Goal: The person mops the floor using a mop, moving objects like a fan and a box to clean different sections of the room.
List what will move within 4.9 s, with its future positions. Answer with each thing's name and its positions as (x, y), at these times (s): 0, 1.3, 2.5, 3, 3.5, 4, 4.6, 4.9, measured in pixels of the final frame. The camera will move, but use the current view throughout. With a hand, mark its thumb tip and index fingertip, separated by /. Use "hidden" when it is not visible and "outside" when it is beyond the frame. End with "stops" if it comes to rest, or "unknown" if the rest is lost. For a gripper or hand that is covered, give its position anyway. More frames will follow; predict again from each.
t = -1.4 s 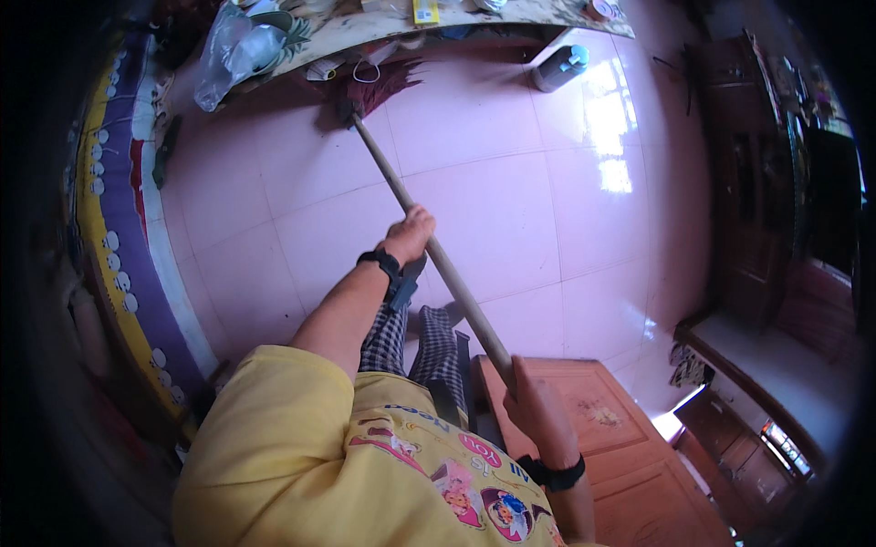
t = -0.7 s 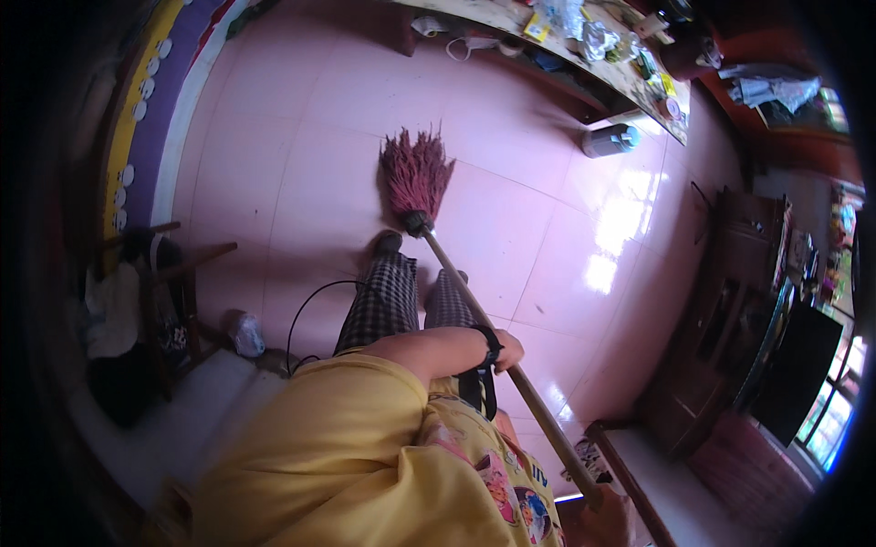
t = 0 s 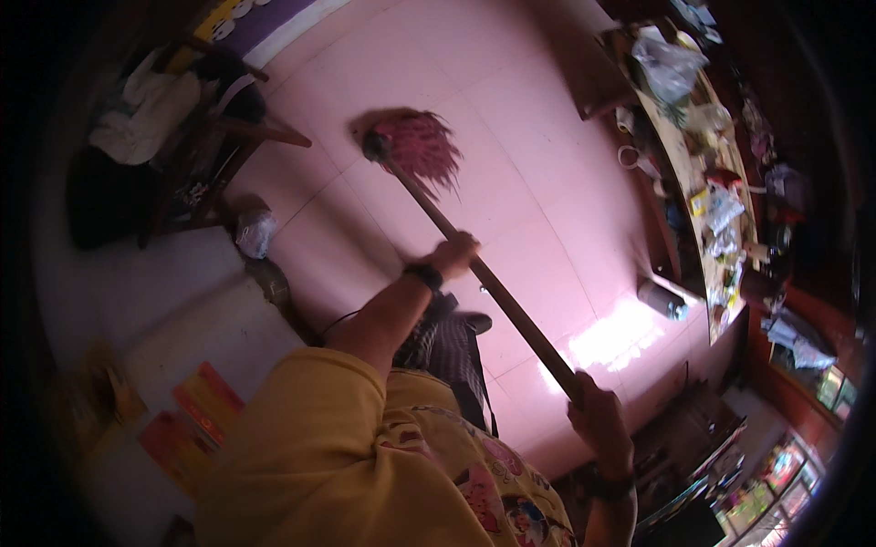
red string mop with wooden handle: (443, 226) (500, 315) (398, 277) (301, 219) (301, 225) (397, 309) (564, 394) (587, 408)
left hand: (466, 262)/(471, 256) (539, 353)/(541, 349) (451, 299)/(452, 293) (345, 244)/(338, 230) (359, 254)/(357, 240) (450, 316)/(450, 311) (598, 420)/(602, 417) (619, 438)/(624, 433)
right hand: (572, 400)/(576, 374) (626, 470)/(630, 450) (551, 432)/(550, 411) (370, 279)/(370, 269) (401, 282)/(390, 264) (556, 420)/(553, 404) (670, 525)/(677, 508) (671, 543)/(680, 528)

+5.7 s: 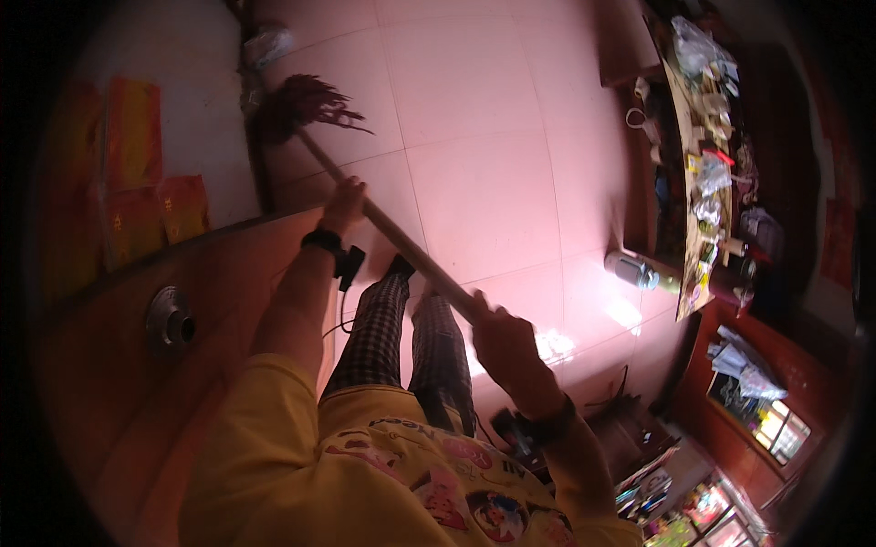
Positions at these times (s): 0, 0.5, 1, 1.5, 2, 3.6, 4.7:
red string mop with wooden handle: (337, 175) (419, 257) (522, 376) (500, 449) (424, 483) (625, 355) (389, 502)
left hand: (358, 206)/(360, 192) (435, 279)/(440, 276) (494, 401)/(498, 402) (453, 460)/(454, 460) (375, 486)/(373, 487) (488, 337)/(487, 330) (334, 496)/(335, 496)
right hand: (479, 325)/(481, 297) (541, 430)/(547, 407) (474, 532)/(491, 522) (392, 534)/(399, 533) outside (569, 389)/(570, 389) outside

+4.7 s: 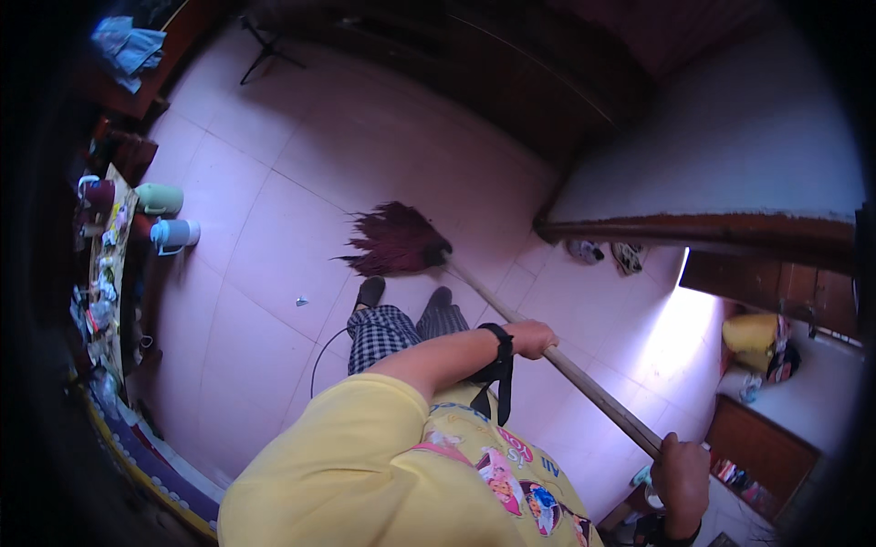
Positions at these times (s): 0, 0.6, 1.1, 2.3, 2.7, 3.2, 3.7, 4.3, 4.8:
red string mop with wooden handle: (493, 302) (528, 276) (339, 184) (497, 297) (615, 316) (566, 289) (347, 294) (312, 343) (479, 341)
left hand: (543, 353)/(544, 350) (566, 327)/(565, 329) (375, 223)/(382, 213) (554, 309)/(555, 303) (674, 340)/(672, 330) (612, 301)/(614, 295) (405, 280)/(404, 268) (365, 318)/(357, 308) (526, 316)/(525, 307)
right hand: (666, 457)/(669, 455) (683, 459)/(690, 436) (496, 283)/(487, 252) (698, 331)/(677, 311) (783, 380)/(783, 358) (733, 351)/(732, 334) (528, 311)/(498, 285) (450, 317)/(410, 314) (664, 337)/(636, 330)

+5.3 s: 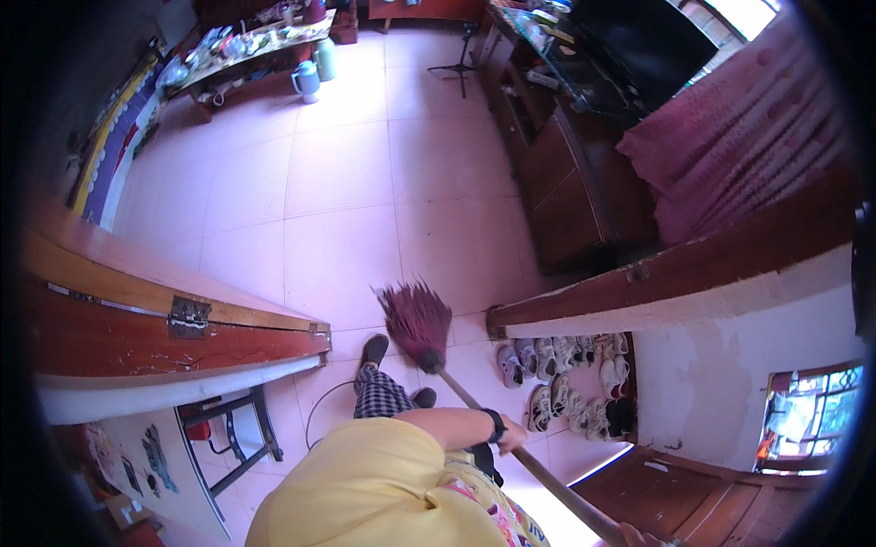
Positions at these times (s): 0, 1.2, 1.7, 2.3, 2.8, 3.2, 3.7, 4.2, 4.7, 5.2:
red string mop with wooden handle: (469, 401) (301, 259) (285, 279) (404, 386) (503, 473) (536, 490) (412, 363) (317, 323) (398, 342) (460, 349)
left hand: (498, 456)/(505, 450) (342, 303)/(347, 295) (332, 318)/(334, 307) (447, 411)/(449, 409) (520, 513)/(524, 505) (559, 529)/(562, 527) (431, 398)/(437, 392) (339, 361)/(343, 347) (423, 394)/(427, 383) (450, 404)/(458, 400)
right hand: outside/(625, 542) (398, 339)/(381, 317) (393, 344)/(372, 322) (571, 489)/(572, 487) outside outside (529, 519)/(535, 505) (412, 427)/(408, 411) (503, 485)/(504, 477) (441, 514)/(457, 510)

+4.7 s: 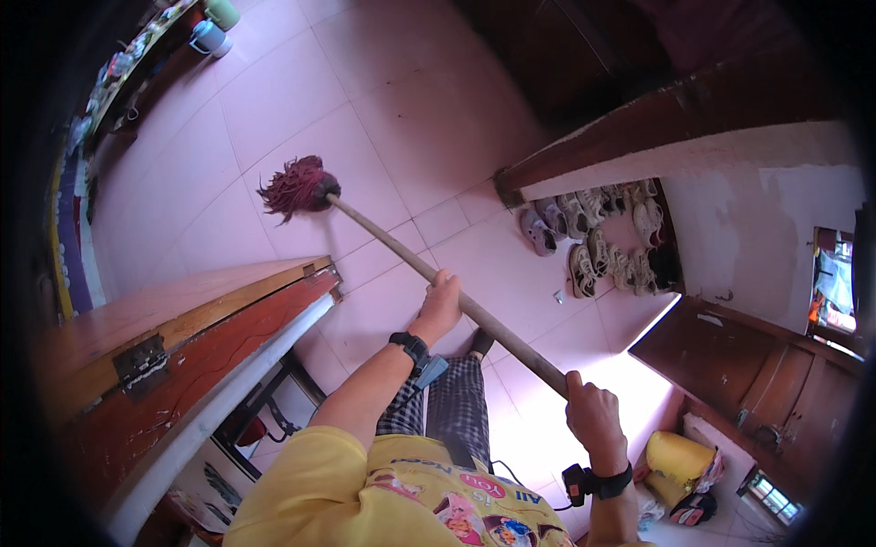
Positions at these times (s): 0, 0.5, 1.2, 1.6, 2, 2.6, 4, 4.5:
red string mop with wooden handle: (405, 254) (482, 236) (518, 270) (521, 334) (538, 399) (553, 450) (581, 421) (526, 385)
left hand: (455, 301)/(456, 287) (489, 303)/(497, 296) (495, 310)/(508, 306) (504, 384)/(511, 379) (515, 439)/(521, 437) (510, 474)/(517, 474) (555, 422)/(560, 421) (489, 379)/(497, 367)
right hand: (576, 398)/(576, 388) (515, 443)/(531, 434) (490, 471)/(491, 462) (513, 533)/(515, 527) outside outside (604, 532)/(610, 520) (569, 478)/(574, 465)

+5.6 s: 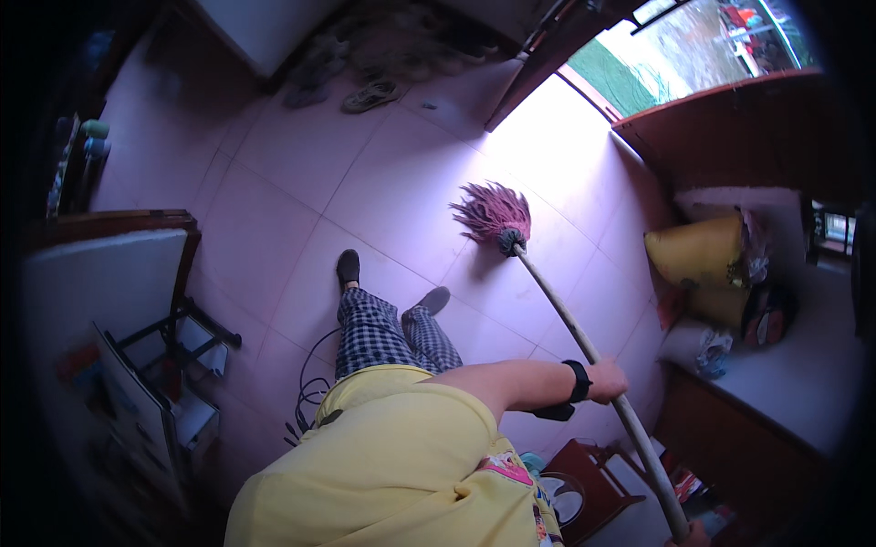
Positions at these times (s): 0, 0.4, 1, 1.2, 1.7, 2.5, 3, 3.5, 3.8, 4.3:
red string mop with wooden handle: (565, 316) (466, 241) (218, 211) (208, 220) (296, 256) (549, 360) (450, 315) (236, 309) (211, 321) (290, 365)
left hand: (605, 397)/(606, 394) (530, 279)/(535, 280) (266, 231)/(258, 214) (249, 241)/(241, 225) (360, 275)/(362, 269) (596, 424)/(605, 416) (523, 340)/(524, 337) (286, 302)/(281, 297) (251, 319)/(246, 307) (346, 353)/(343, 345)
right hand: (679, 537)/(688, 531) (674, 390)/(680, 378) (298, 242)/(290, 221) (280, 256)/(272, 236) (467, 323)/(450, 302) (678, 534)/(691, 533) (622, 465)/(623, 446) (353, 359)/(333, 327) (296, 339)/(280, 322) (451, 414)/(421, 392)

